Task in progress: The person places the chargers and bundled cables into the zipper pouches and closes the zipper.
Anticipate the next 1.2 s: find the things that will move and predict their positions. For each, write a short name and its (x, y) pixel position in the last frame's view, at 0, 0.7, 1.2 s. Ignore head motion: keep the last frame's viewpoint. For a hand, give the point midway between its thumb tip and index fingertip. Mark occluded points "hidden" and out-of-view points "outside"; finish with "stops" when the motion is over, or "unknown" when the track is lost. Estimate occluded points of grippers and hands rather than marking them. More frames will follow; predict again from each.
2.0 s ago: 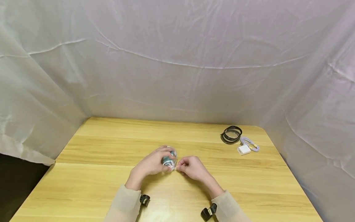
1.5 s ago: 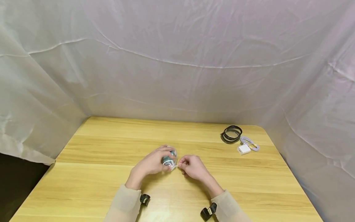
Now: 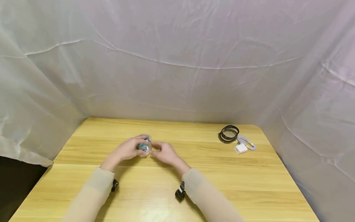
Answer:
round clear pouch with white zipper and teal charger inside: (144, 146) (124, 138) (127, 138)
left hand: (150, 149) (129, 140) (138, 135)
right hand: (151, 147) (139, 146) (158, 139)

